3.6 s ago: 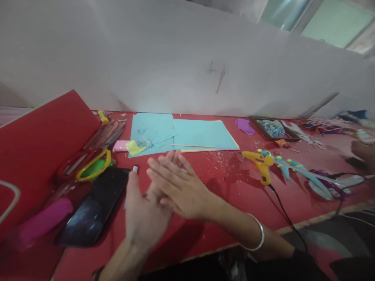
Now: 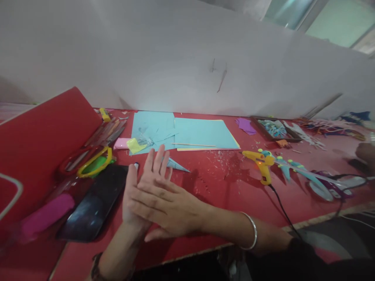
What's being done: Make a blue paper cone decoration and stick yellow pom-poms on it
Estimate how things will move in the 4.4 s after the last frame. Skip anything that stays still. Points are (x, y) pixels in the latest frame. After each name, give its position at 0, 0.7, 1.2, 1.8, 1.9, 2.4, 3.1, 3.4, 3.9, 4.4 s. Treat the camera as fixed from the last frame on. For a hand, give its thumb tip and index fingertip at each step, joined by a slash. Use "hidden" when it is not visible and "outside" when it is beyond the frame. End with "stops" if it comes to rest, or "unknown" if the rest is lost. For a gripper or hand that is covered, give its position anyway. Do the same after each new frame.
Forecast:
blue paper cone: (175, 165) (175, 165) (175, 165) (175, 165) (175, 165) (172, 164) (172, 162) (168, 173) (165, 172) (174, 179)
right hand: (142, 237)/(127, 200) (145, 210)/(133, 173) (147, 211)/(138, 174) (157, 199)/(150, 196) (164, 187)/(155, 188) (173, 171)/(175, 165) (179, 163)/(176, 170) (173, 173)/(171, 178) (183, 168)/(178, 162) (186, 166)/(186, 162)

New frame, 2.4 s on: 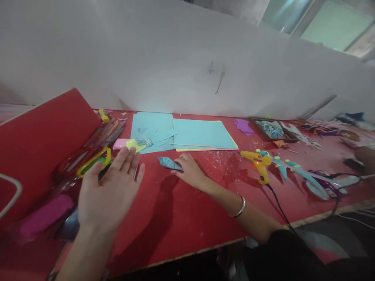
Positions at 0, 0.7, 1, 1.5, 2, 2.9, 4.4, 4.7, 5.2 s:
blue paper cone: (171, 164) (171, 162) (168, 172) (164, 171) (173, 178) stops
left hand: (105, 158)/(123, 149) (179, 174)/(176, 166) (174, 167)/(170, 153) (175, 175)/(170, 161) (179, 183)/(177, 167) (176, 185)/(176, 166) stops
right hand: (172, 171)/(173, 165) (178, 163)/(175, 170) (172, 172)/(170, 178) (182, 168)/(177, 163) (185, 166)/(184, 162) (183, 169)/(180, 164) (186, 170)/(176, 165) (185, 171)/(178, 158) (183, 175)/(176, 157)

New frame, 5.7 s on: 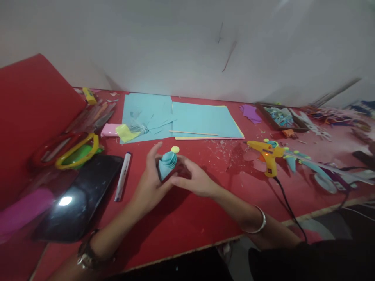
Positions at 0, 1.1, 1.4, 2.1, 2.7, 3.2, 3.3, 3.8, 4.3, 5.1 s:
blue paper cone: (167, 165) (177, 168) (178, 182) stops
yellow clay pom-pom ball: (175, 149) (182, 147) (184, 151) stops
clear plastic bag of yellow clay: (129, 133) (137, 131) (145, 134) (166, 171) (165, 170) (159, 180) (157, 182) (156, 179) (173, 186) (149, 201)
left hand: (175, 172)/(161, 144) (135, 135)/(129, 120) (148, 139)/(147, 124) (165, 168)/(174, 150) (159, 162)/(170, 150) (160, 161)/(169, 159) (160, 162)/(168, 161) (151, 152)/(163, 148) (172, 166)/(174, 163) (170, 174)/(165, 177)
right hand: (171, 181)/(167, 156) (179, 162)/(181, 147) (184, 156)/(183, 145) (176, 172)/(168, 156) (175, 167)/(170, 157) (174, 170)/(166, 158) (174, 170)/(167, 159) (170, 167)/(171, 164) (177, 163)/(176, 165) (171, 196)/(165, 191)

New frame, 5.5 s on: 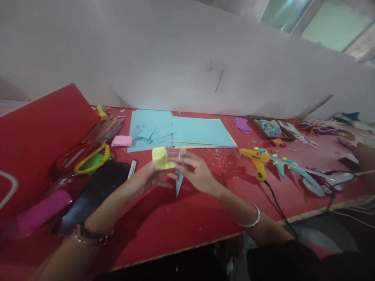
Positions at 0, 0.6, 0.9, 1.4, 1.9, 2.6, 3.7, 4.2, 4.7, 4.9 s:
clear plastic bag of yellow clay: (164, 158) (165, 169) (163, 170) (152, 160) stops
small pinch of yellow clay: hidden hidden hidden (179, 166) (178, 172) (176, 169) (187, 158) hidden hidden hidden
left hand: (159, 158)/(174, 163) (168, 162)/(163, 187) (164, 160)/(155, 184) (150, 154)/(146, 174) (155, 158)/(150, 147) (177, 171)/(178, 178) (159, 153)/(158, 168) (164, 161)/(171, 162) (166, 161)/(171, 164) (171, 165)/(176, 166)
right hand: (175, 166)/(167, 164) (168, 184)/(169, 188) (170, 189)/(171, 188) (181, 167)/(183, 166) (179, 174)/(179, 172) (177, 174)/(174, 169) (189, 159)/(183, 159) (187, 159)/(185, 158) (186, 160)/(184, 159) (188, 157)/(185, 161)

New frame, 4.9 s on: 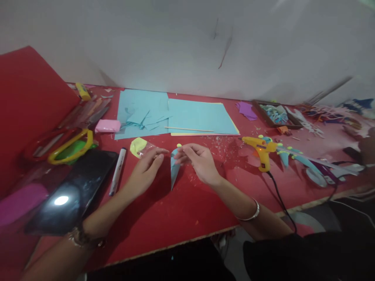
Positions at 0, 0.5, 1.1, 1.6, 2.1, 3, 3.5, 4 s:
blue paper cone: (175, 166) (175, 166) (175, 166) (176, 161) (174, 155) (165, 158) (167, 162) (171, 165)
yellow clay pom-pom ball: (179, 146) (179, 146) (179, 146) (179, 145) (181, 143) (161, 139) (166, 144) (176, 145)
left hand: (163, 155)/(170, 156) (165, 157)/(171, 156) (169, 158)/(173, 160) (184, 167)/(169, 160) (176, 162)/(171, 162) (176, 169)/(170, 168) (177, 172)/(170, 176) (180, 175)/(173, 179)
right hand: (183, 146)/(179, 151) (183, 146)/(178, 146) (179, 151)/(181, 150) (191, 140)/(186, 138) (183, 148)/(183, 146) (181, 149)/(181, 147) (184, 146)/(183, 144) (187, 143)/(186, 142)

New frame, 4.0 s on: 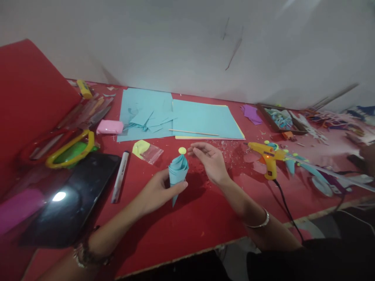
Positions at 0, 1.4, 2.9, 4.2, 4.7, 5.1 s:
yellow clay pom-pom ball: (182, 151) (177, 149) (179, 149) (174, 149) stops
small pinch of yellow clay: (193, 148) (193, 154) (181, 168) stops
left hand: (187, 182)/(179, 186) (187, 180)/(183, 178) (190, 180)/(189, 178) stops
right hand: (194, 149)/(193, 147) (191, 156)/(189, 152) (182, 170)/(179, 166) (183, 167)/(183, 167) (187, 166)/(184, 167) (183, 167)/(183, 169)

